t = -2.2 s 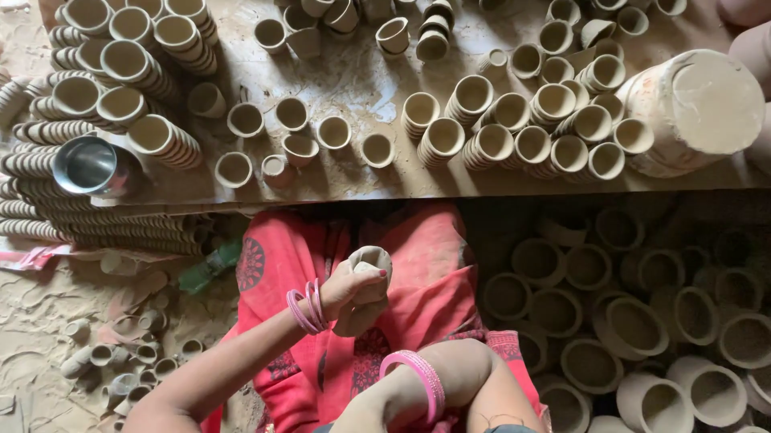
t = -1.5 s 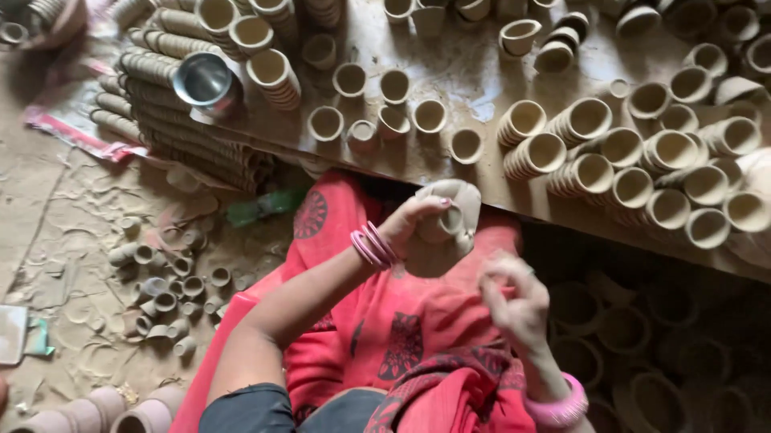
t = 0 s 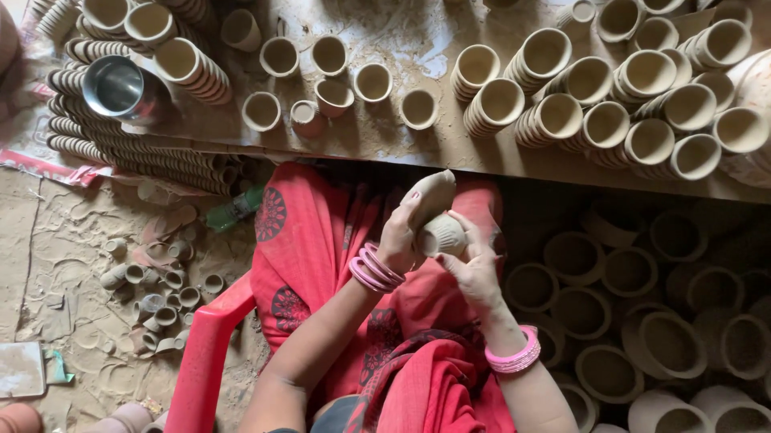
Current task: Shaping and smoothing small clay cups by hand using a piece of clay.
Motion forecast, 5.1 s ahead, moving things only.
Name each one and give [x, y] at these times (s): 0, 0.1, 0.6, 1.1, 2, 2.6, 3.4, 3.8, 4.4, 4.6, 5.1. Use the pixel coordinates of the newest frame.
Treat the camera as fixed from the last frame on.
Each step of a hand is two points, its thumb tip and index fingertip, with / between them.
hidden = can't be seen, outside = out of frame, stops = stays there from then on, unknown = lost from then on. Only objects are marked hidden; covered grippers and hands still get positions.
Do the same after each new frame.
small ribbed clay cup: [443, 236] [453, 231] [457, 219] [474, 224] [460, 227] [451, 229] [462, 236] stops
flat clay-colored smoothing piece: [430, 198] [425, 200] [433, 190] [453, 206] [410, 241] [426, 200] [439, 208] [431, 199] [421, 224] [425, 228] [415, 235]
left hand: [413, 193]/[438, 176] [412, 193]/[436, 173] [436, 221]/[442, 186] [461, 241]/[454, 203] [453, 232]/[452, 200] [428, 245]/[429, 205] [442, 241]/[445, 211] [423, 237]/[430, 204] [436, 249]/[440, 221] [437, 251]/[441, 223] [440, 259]/[444, 227]
right hand: [436, 253]/[453, 213] [447, 249]/[460, 215] [451, 242]/[449, 228] [467, 247]/[464, 235] [456, 251]/[452, 245] [451, 253]/[452, 231] [457, 252]/[458, 235] [454, 252]/[456, 236] [447, 254]/[447, 246] stops

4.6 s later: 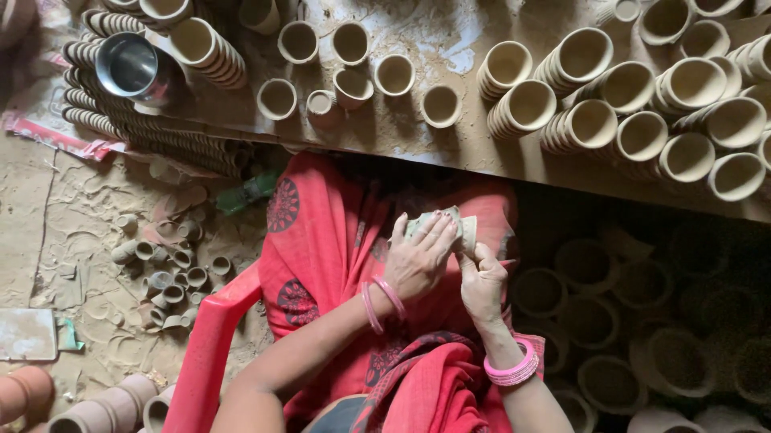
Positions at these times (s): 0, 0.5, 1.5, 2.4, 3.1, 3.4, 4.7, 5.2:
small ribbed clay cup: [466, 233] [467, 230] [458, 240] [448, 232] [449, 237] [446, 240] hidden hidden
flat clay-colored smoothing piece: [434, 224] [423, 231] [430, 231] [417, 217] [401, 221] [416, 222] [426, 234] [444, 218]
left hand: [445, 249]/[451, 220] [448, 258]/[454, 225] [439, 258]/[444, 222] [415, 213]/[427, 197] [385, 208]/[407, 190] [402, 219]/[426, 200] [445, 263]/[443, 225] [452, 262]/[451, 225]
right hand: [456, 252]/[456, 245] [460, 250]/[457, 242] [464, 252]/[456, 230] [449, 258]/[451, 238] [452, 261]/[453, 246] [451, 269]/[452, 255] [452, 262]/[450, 240] [457, 261]/[454, 245]

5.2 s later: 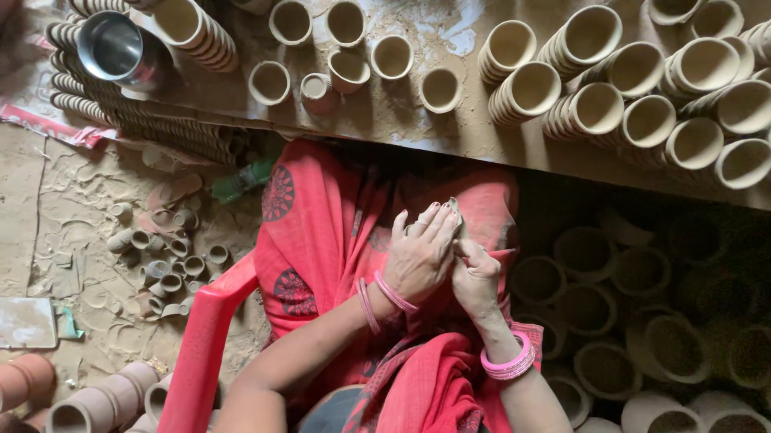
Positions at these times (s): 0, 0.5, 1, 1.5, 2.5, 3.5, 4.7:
flat clay-colored smoothing piece: [446, 210] [423, 235] [452, 213] [414, 205] [418, 199] hidden [425, 210]
left hand: [453, 255]/[452, 218] [458, 255]/[459, 221] [455, 247]/[455, 215] [416, 201]/[430, 186] [426, 216]/[435, 191] [447, 226]/[456, 195] [416, 218]/[440, 194]
right hand: [458, 254]/[455, 238] [461, 250]/[459, 235] [460, 252]/[458, 239] [441, 262]/[439, 249] [435, 266]/[428, 248] [437, 264]/[434, 250] [445, 257]/[450, 237]

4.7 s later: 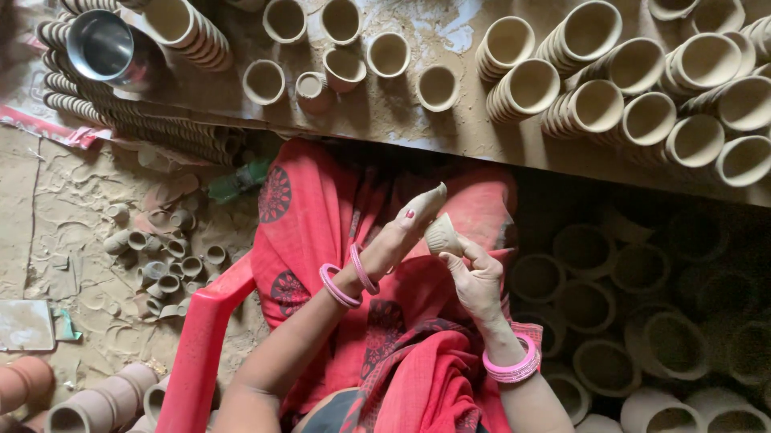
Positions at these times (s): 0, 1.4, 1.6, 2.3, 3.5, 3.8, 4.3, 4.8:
small ribbed clay cup: [442, 237] [463, 240] [461, 240] [449, 241] [443, 245] [450, 247] [453, 236] [460, 248]
flat clay-colored smoothing piece: [423, 208] [426, 226] [441, 209] [413, 221] [427, 219] stops
left hand: [413, 217]/[438, 192] [445, 260]/[448, 221] [444, 250]/[447, 213] [403, 226]/[420, 197] [410, 219]/[445, 198] stops
right hand: [444, 256]/[448, 235] [455, 261]/[449, 244] [453, 260]/[447, 249] [443, 261]/[447, 244] [434, 266]/[472, 230] [426, 268]/[470, 225] [437, 257]/[480, 218] [434, 265]/[477, 224]

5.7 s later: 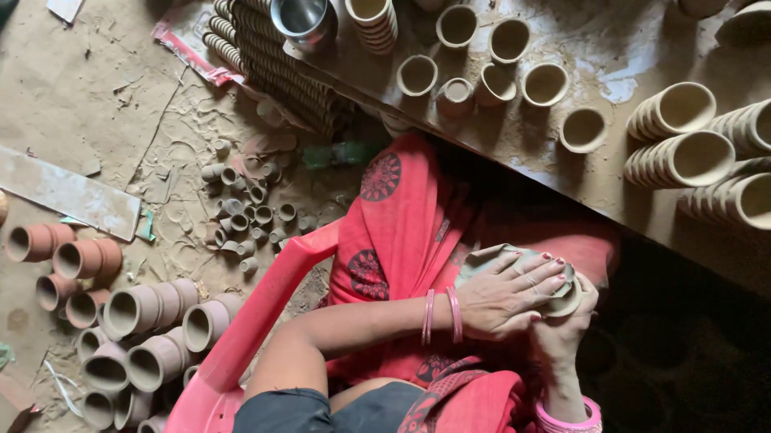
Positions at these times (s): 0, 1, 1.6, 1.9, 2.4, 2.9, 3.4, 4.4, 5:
small ribbed clay cup: [561, 296] [549, 290] hidden hidden hidden hidden hidden [522, 326] [569, 323]
flat clay-colored smoothing piece: [512, 267] [527, 227] [524, 291] [548, 304] [558, 301] [561, 286] [549, 296] [531, 269] [523, 281]
left hand: [535, 315]/[562, 276] [521, 240]/[541, 206] [538, 372]/[594, 373] [537, 369]/[579, 365] [556, 341]/[588, 312] [562, 299]/[580, 287] [559, 381]/[602, 379] [537, 248]/[549, 253] [533, 340]/[577, 332]
right hand: [524, 298]/[570, 275] [535, 312]/[560, 274] [547, 322]/[535, 301] [522, 318]/[522, 307] [531, 322]/[547, 313] [545, 314]/[554, 305] [540, 318]/[562, 308] [551, 321]/[535, 303] [596, 316]/[569, 294]

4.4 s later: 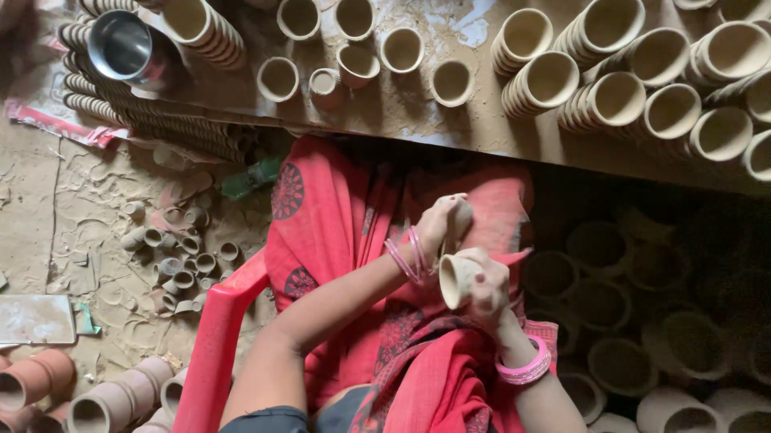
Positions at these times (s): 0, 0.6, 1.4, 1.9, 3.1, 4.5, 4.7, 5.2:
small ribbed clay cup: [458, 280] [499, 258] [508, 248] [501, 254] [491, 250] [495, 259] [505, 262] [489, 263]
flat clay-colored smoothing piece: [458, 220] [441, 240] [496, 254] [442, 219] [443, 206] [464, 264] [488, 278] [434, 262]
left hand: [455, 199]/[469, 197] [470, 290]/[501, 267] [503, 273]/[516, 264] [478, 279]/[505, 267] [459, 269]/[486, 261] [475, 305]/[497, 280] [491, 300]/[513, 275] [465, 291]/[488, 276]
right hand: [479, 266]/[463, 253] [520, 242]/[490, 232] [524, 241]/[505, 225] [524, 229]/[489, 234] [506, 222]/[479, 228] [520, 246]/[489, 240] [529, 263]/[498, 245] [510, 245]/[480, 241]

